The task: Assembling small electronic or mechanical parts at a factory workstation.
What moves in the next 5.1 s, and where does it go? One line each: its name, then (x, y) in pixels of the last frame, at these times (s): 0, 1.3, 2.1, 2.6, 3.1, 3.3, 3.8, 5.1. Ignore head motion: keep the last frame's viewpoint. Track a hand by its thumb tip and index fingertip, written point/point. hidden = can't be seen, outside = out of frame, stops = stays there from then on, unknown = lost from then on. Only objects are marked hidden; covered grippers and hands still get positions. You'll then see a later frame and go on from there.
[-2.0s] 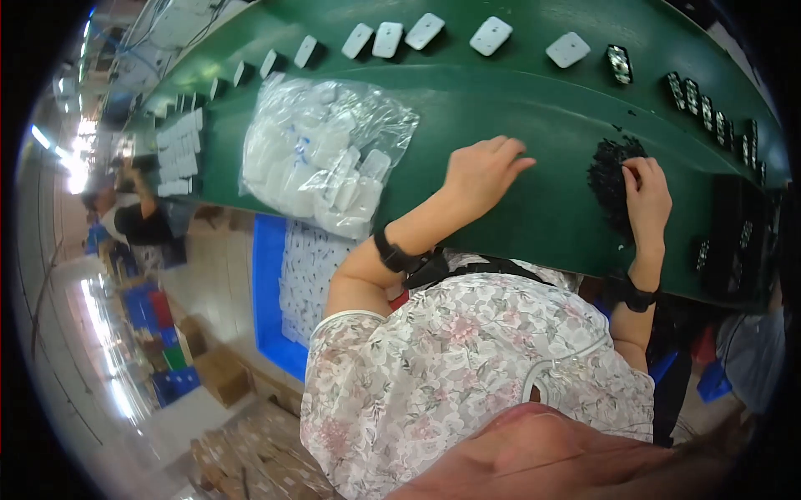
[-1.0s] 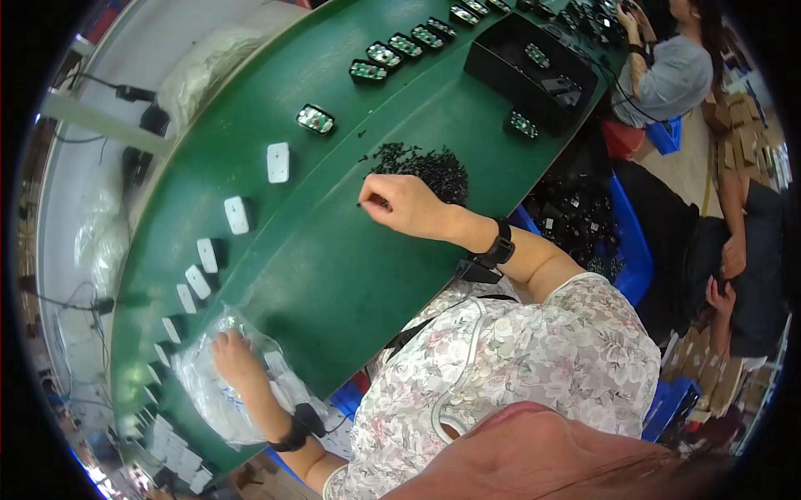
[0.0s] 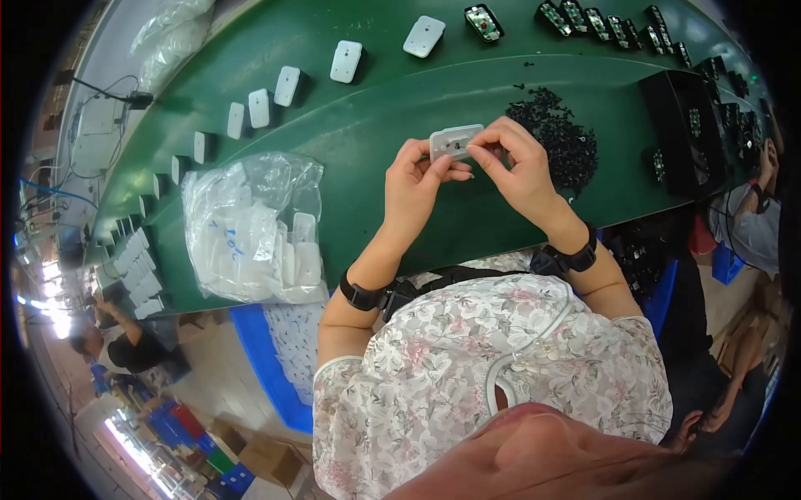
translucent white plastic cover: (456, 141) (457, 151) (409, 124) (414, 122) hidden hidden hidden (473, 34)
black housing with circuit board: (483, 22) (483, 22) (466, 22) (480, 95) (423, 132) (422, 134) (429, 128) hidden
tiny black plastic piece: (457, 145) hidden (405, 127) (426, 124) hidden hidden hidden hidden
left hand: (445, 152)/(445, 139) (448, 161)/(451, 160) (390, 113)/(393, 115) (417, 148)/(403, 118) (396, 154)/(411, 123) (395, 156)/(412, 126) (418, 142)/(411, 114) (449, 40)/(439, 56)
right hand: (473, 149)/(477, 146) (466, 161)/(472, 146) (455, 23)/(474, 3) (491, 100)/(477, 73) (446, 139)/(424, 118) (447, 142)/(424, 122) (443, 121)/(419, 101) (541, 140)/(550, 136)

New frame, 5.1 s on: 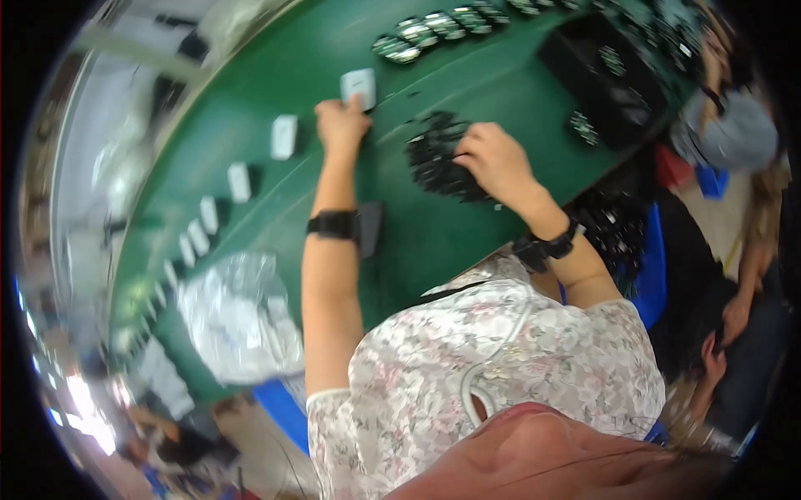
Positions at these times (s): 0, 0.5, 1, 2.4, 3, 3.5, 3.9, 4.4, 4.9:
translucent white plastic cover: (358, 89) (300, 141) stops
translucent white plastic cover: hidden hidden hidden hidden (376, 225) (379, 217) (371, 204) (369, 211) (378, 221)
tiny black plastic piece: hidden hidden hidden (387, 202) (377, 212) (371, 207) (368, 212) (369, 221) hidden
left hand: (347, 98)/(345, 115) (334, 252)/(326, 258) (261, 302)/(245, 300) (314, 244)/(304, 230) (368, 219)/(370, 209) (367, 214)/(369, 207) (367, 217)/(369, 208) (369, 227)/(367, 225) (368, 230)/(369, 229)
right hand: (455, 162)/(462, 154) (468, 131)/(464, 127) (435, 148)/(431, 142) (395, 200)/(396, 198) (381, 209)/(382, 205) (387, 203)/(378, 199) (383, 209)/(386, 205) (376, 219)/(385, 217) (383, 224)/(387, 209)

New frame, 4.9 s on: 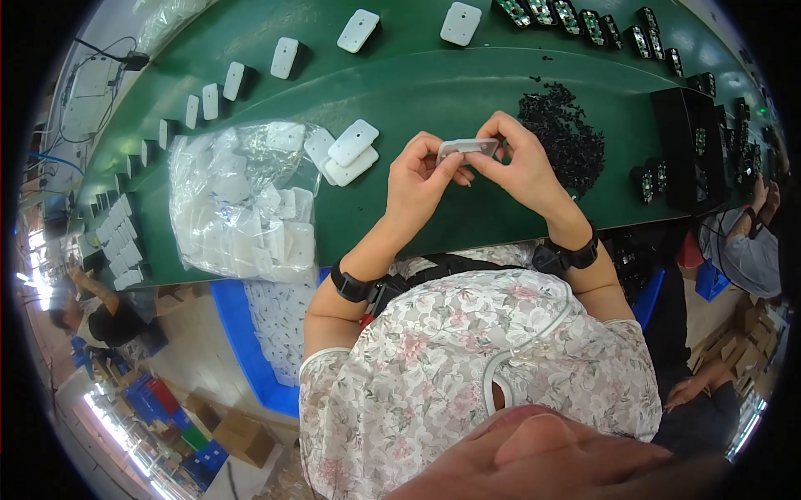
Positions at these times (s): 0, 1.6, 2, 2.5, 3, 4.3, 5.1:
translucent white plastic cover: (468, 149) (431, 140) (429, 133) (428, 123) (286, 71) (274, 69) (274, 69)
translucent white plastic cover: (353, 141) (353, 141) (353, 141) (353, 141) (353, 141) (370, 134) (454, 128)
black housing with circuit board: (512, 10) (433, 125) (426, 118) (426, 107) hidden hidden hidden
left hand: (453, 152)/(453, 152) (410, 146)/(431, 115) (417, 157)/(433, 123) (429, 125)/(419, 107) (301, 78)/(303, 80) (384, 141)/(350, 120) (441, 135)/(442, 126)
right hand: (471, 155)/(483, 142) (466, 138)/(447, 111) (468, 145)/(446, 117) (457, 122)/(443, 86) (443, 103)/(434, 61) (545, 77)/(547, 66) (472, 130)/(474, 124)

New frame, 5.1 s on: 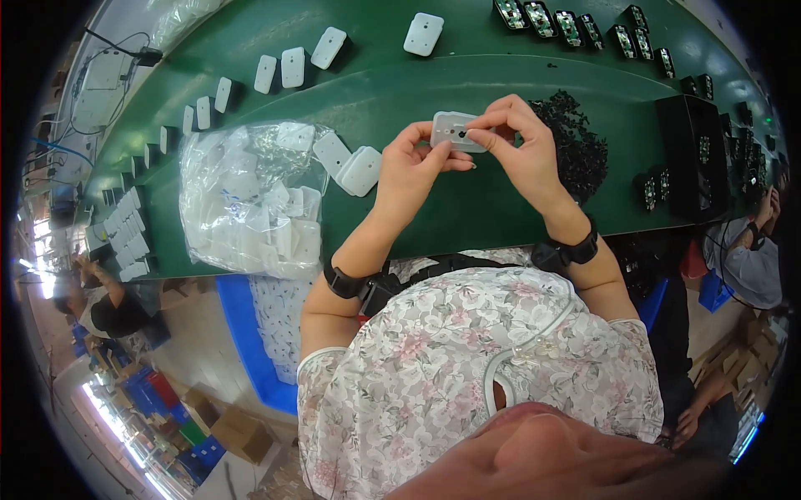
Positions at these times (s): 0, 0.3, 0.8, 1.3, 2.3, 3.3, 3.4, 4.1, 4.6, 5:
translucent white plastic cover: (458, 131) (454, 129) (457, 125) (455, 124) (452, 138) (459, 135) (462, 141) (435, 124) (438, 116) (440, 129)
black housing with circuit board: (509, 12) (509, 12) (509, 12) (509, 12) (509, 12) (509, 12) (509, 12) (474, 2) (494, 62) (478, 106)
tiny black plastic piece: (462, 134) (458, 131) (453, 134) (455, 136) hidden hidden hidden (435, 121) (442, 125) (448, 129)
left hand: (446, 139)/(448, 130) (445, 139)/(446, 132) (447, 141)/(448, 136) (454, 142)/(449, 140) (448, 144)/(443, 148) (449, 141)/(446, 138) (453, 147)/(448, 145) (422, 106)/(421, 103) (447, 144)/(431, 110) (423, 141)/(426, 104)
right hand: (477, 134)/(478, 128) (473, 135)/(479, 129) (464, 138)/(472, 138) (462, 132)/(470, 136) (462, 145)/(472, 126) (466, 146)/(471, 125) (469, 148)/(472, 130) (456, 7)/outside (492, 60)/(499, 39) (499, 121)/(491, 81)

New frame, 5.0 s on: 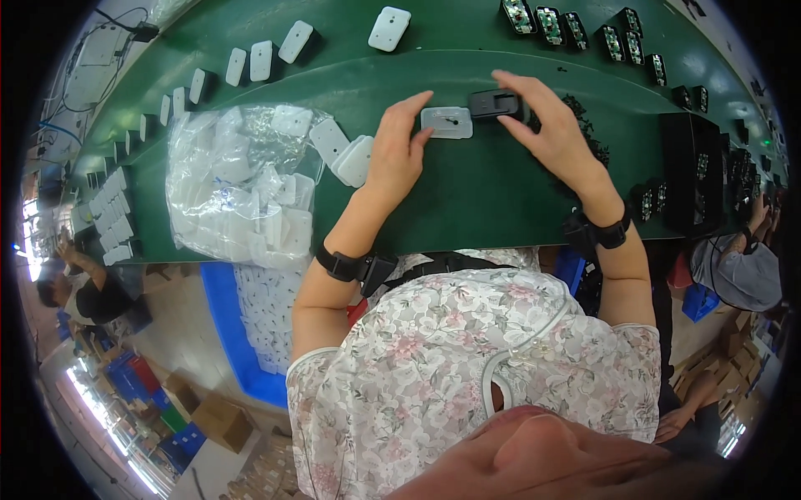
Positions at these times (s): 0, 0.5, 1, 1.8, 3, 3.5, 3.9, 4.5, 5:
translucent white plastic cover: (447, 122) (444, 115) (442, 107) (325, 29) (312, 34) stops
translucent white plastic cover: (358, 161) (358, 161) (358, 161) (358, 161) (368, 167) (412, 128) (466, 134) (465, 140) (462, 127)
black housing with circuit board: (493, 104) (441, 110) (447, 93) hidden hidden hidden hidden hidden hidden
tiny black plastic piece: hidden hidden hidden hidden (563, 71) (561, 71) (482, 117) (468, 141) (457, 136)
left hand: (425, 133)/(433, 95) (408, 140)/(437, 111) (435, 118)/(428, 91) (323, 32)/(328, 43) (347, 150)/(338, 149) (388, 141)/(389, 118) (452, 141)/(461, 124) (453, 149)/(468, 134) (458, 145)/(459, 141)
right hand: (506, 119)/(503, 79) (462, 137)/(457, 108) (462, 109)/(455, 77) (477, 88)/(469, 60) (544, 115)/(554, 111) (561, 68)/(564, 62) (502, 124)/(489, 110) (482, 139)/(484, 134) (472, 142)/(482, 139)

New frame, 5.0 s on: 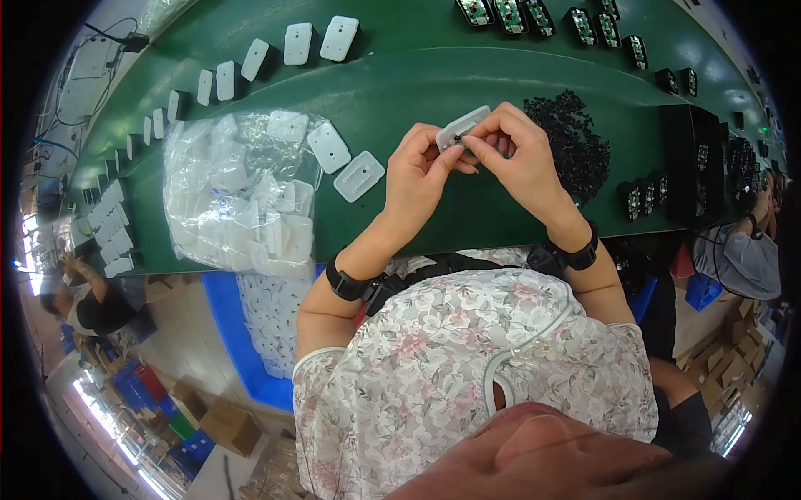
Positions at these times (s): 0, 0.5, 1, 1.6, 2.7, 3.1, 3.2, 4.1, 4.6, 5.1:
translucent white plastic cover: (462, 129) (469, 140) (442, 122) (430, 109) (434, 110) (436, 111) (441, 110) (384, 13) stops
translucent white plastic cover: (358, 176) (358, 176) (358, 176) (358, 176) (358, 176) (358, 176) (358, 176) (358, 176) (372, 174) (447, 134)
black housing with circuit board: (473, 10) (473, 10) (473, 10) (496, 46) (420, 107) (430, 100) (440, 96) hidden hidden hidden
tiny black plastic piece: (457, 137) (443, 127) (431, 118) (427, 111) hidden hidden hidden hidden hidden hidden
tiny black plastic piece: hidden hidden hidden hidden hidden hidden hidden hidden (498, 112) (448, 133)
left hand: (458, 146)/(458, 141) (457, 148)/(458, 148) (412, 110)/(416, 105) (433, 134)/(418, 98) (419, 144)/(426, 107) (424, 110)/(417, 93) (427, 111)/(421, 95) (375, 30)/(354, 41) (369, 175)/(371, 146) (434, 134)/(436, 130)
right hand: (471, 142)/(481, 139) (474, 141)/(488, 127) (463, 77)/(471, 57) (472, 61)/(477, 34) (452, 128)/(437, 108) (452, 106)/(440, 73) (456, 106)/(445, 76) (571, 94)/(577, 92) (513, 112)/(507, 108) (464, 134)/(468, 129)

